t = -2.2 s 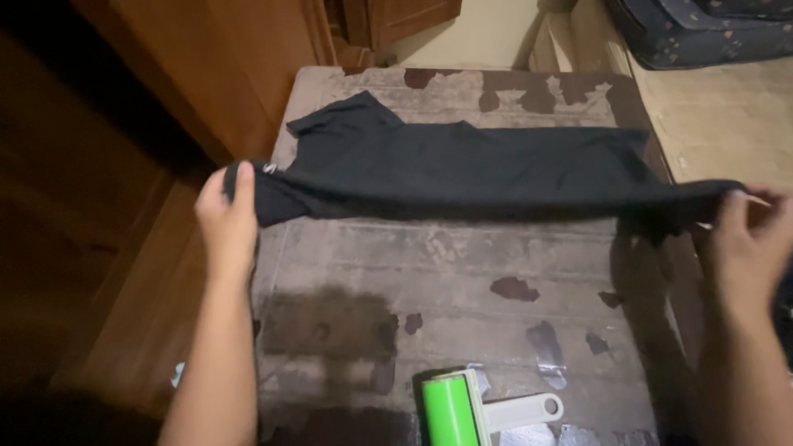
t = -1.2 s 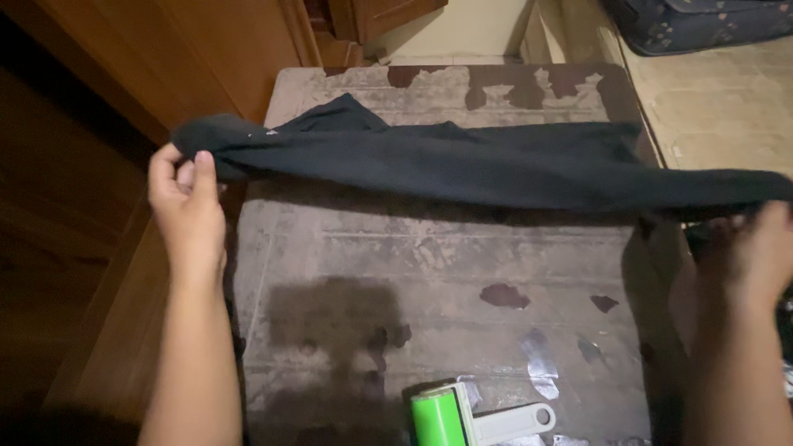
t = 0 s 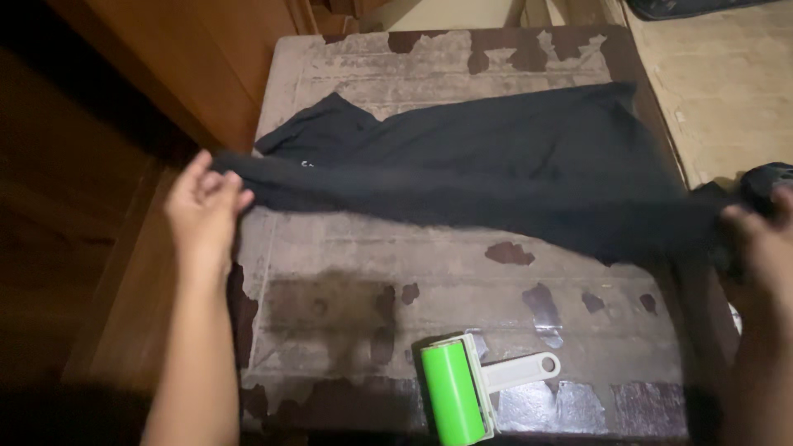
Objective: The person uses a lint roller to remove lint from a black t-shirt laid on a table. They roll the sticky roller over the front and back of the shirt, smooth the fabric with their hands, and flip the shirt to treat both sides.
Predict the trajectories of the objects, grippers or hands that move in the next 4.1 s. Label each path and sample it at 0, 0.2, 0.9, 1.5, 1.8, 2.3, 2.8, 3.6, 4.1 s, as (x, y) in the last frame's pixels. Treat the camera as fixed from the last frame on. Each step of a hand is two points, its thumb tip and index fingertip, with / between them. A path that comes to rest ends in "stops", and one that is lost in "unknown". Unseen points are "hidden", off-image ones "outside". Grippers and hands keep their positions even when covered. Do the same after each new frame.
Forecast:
black t-shirt with white lettering: (471, 180) (472, 180) (472, 160) (475, 193) (477, 179) (470, 182) (477, 180) (472, 178) (474, 245)
left hand: (234, 179)/(208, 154) (269, 218)/(225, 192) (195, 114)/(205, 115) (208, 142)/(207, 142) (270, 168)/(222, 154) (275, 196)/(270, 184) (292, 205)/(276, 196) (197, 152)/(198, 137) (261, 326)/(252, 300)
right hand: (716, 217)/(761, 193) (688, 249)/(746, 220) (749, 215)/outside (728, 216)/(758, 189) (713, 222)/(747, 194) (687, 224)/(717, 194) (681, 230)/(704, 200) (758, 231)/(783, 203) (628, 363)/(646, 309)

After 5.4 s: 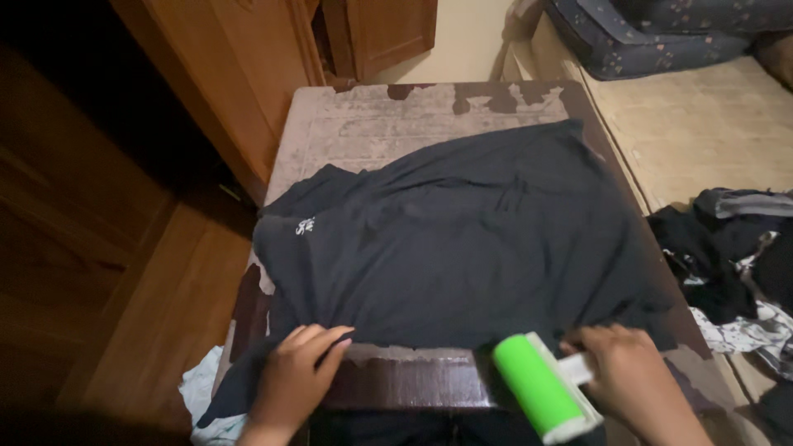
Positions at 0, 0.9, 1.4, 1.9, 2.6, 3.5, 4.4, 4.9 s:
black t-shirt with white lettering: (458, 254) (445, 281) (436, 274) (443, 258) (440, 257) (435, 268) (433, 256) (430, 250)
green lint roller with white handle: (548, 385) (482, 295) stops
left hand: (346, 349)/(348, 334) (343, 204)/(322, 197) (326, 186)/(321, 177) (334, 121)/(340, 114) (319, 256)/(295, 224) (278, 212)/(267, 209) (323, 167)/(303, 144) (365, 125)/(364, 127)
right hand: (578, 362)/(568, 343) (520, 288)/(527, 252) (522, 177)/(519, 161) (539, 160)/(541, 160) (588, 254)/(613, 217) (548, 262)/(560, 222) (460, 205)/(461, 189) (461, 192)/(459, 178)

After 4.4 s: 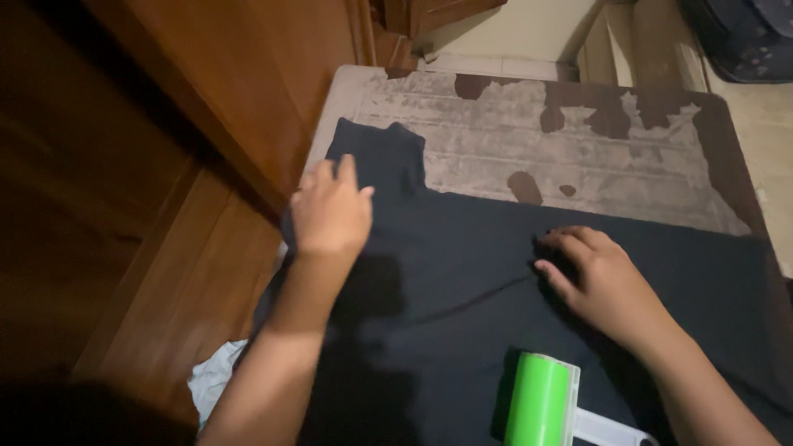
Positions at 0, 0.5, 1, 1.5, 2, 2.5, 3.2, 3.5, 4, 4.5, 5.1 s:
black t-shirt with white lettering: (496, 334) (491, 321) (493, 312) (497, 316) (498, 311) (508, 324) (503, 372) (506, 378) (507, 393) (504, 396) (507, 385)
left hand: (366, 192)/(344, 159) (424, 136)/(422, 137) (398, 140)/(378, 117) (405, 141)/(376, 115) (435, 149)/(420, 120) (415, 217)/(400, 180) (388, 439)/(358, 392) outside/(265, 417) outside/(285, 429) outside outside/(327, 404)
right hand: (541, 270)/(543, 244) (543, 252)/(544, 231) (541, 245)/(544, 214) (540, 240)/(553, 196) (553, 223)/(559, 188) (659, 329)/(691, 284) outside/(688, 415) outside/(691, 412) outside outside outside

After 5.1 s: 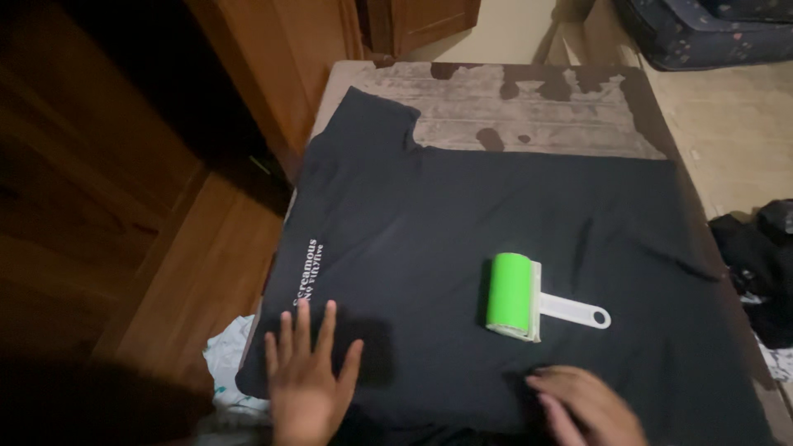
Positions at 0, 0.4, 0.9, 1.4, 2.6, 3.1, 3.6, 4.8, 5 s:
black t-shirt with white lettering: (477, 279) (472, 275) (478, 296) (477, 294) (469, 297) (459, 288) (452, 276) (474, 272) (469, 277)
left hand: (359, 342)/(328, 301) (377, 405)/(370, 356) (378, 418)/(369, 400) (435, 278)/(423, 242) (289, 254)/(276, 229) (380, 144)/(371, 122) (380, 125)/(363, 106) (448, 147)/(443, 124) (474, 172)/(469, 147)
right hand: (540, 398)/(533, 379) (607, 426)/(606, 385) (645, 425)/(643, 403) (632, 226)/(634, 201) (486, 204)/(482, 182) (433, 139)/(444, 134) (429, 122)/(432, 115) (584, 209)/(603, 169) (633, 226)/(661, 193)

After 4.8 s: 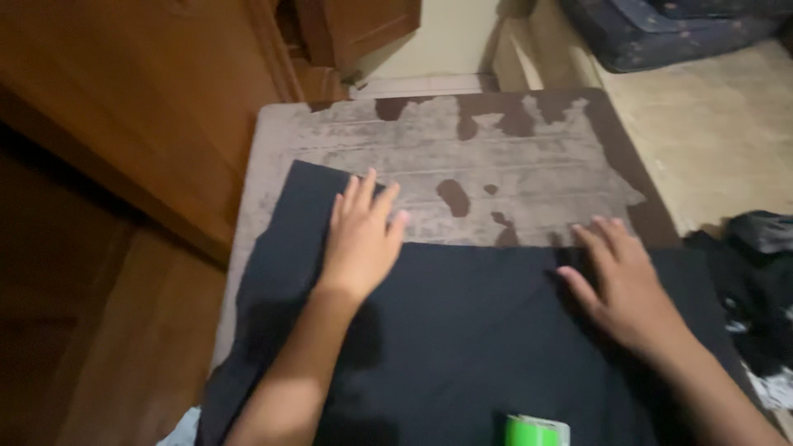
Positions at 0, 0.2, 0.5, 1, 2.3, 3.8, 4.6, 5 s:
black t-shirt with white lettering: (452, 347) (450, 348) (451, 346) (467, 346) (475, 343) stops
green lint roller with white handle: (537, 434) (537, 434) (537, 434) (537, 434) (701, 379) (690, 243) (724, 307) (708, 257)
left hand: (402, 219)/(393, 189) (437, 243)/(426, 211) (407, 226)/(399, 220) (433, 239)/(431, 230) (512, 270)/(499, 230) (541, 292)/(532, 245) (545, 300)/(546, 263) (542, 302)/(543, 265)
right hand: (565, 275)/(579, 228) (617, 280)/(642, 237) (623, 272)/(646, 230) (623, 327)/(648, 270) (692, 432)/(729, 403) (692, 245)/(727, 249) (722, 334)/(760, 335) (702, 264)/(740, 266)

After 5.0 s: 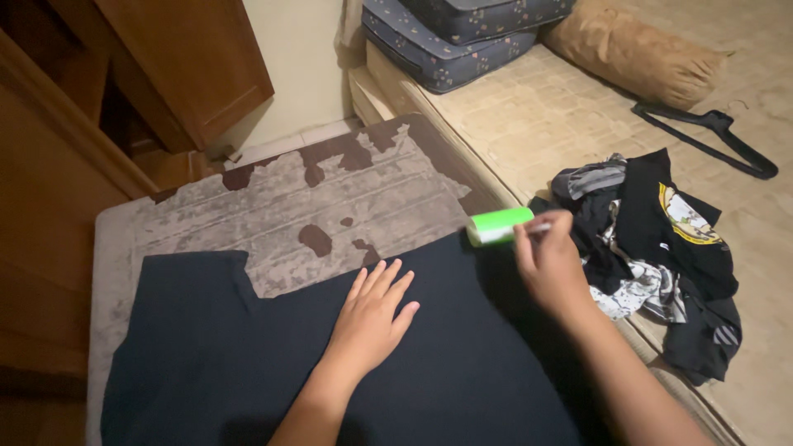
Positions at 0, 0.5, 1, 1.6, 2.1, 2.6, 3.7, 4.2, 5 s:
green lint roller with white handle: (504, 227) (568, 357) (501, 214) (578, 357) (508, 221) (549, 299) (534, 270) (539, 295) (554, 320)
right hand: (519, 231)/(543, 223) (599, 381)/(634, 381) (512, 214)/(536, 207) (619, 380)/(642, 382) (525, 226)/(547, 221) (581, 326)/(598, 319) (560, 282)/(584, 274) (574, 309)/(594, 301) (598, 342)/(622, 335)

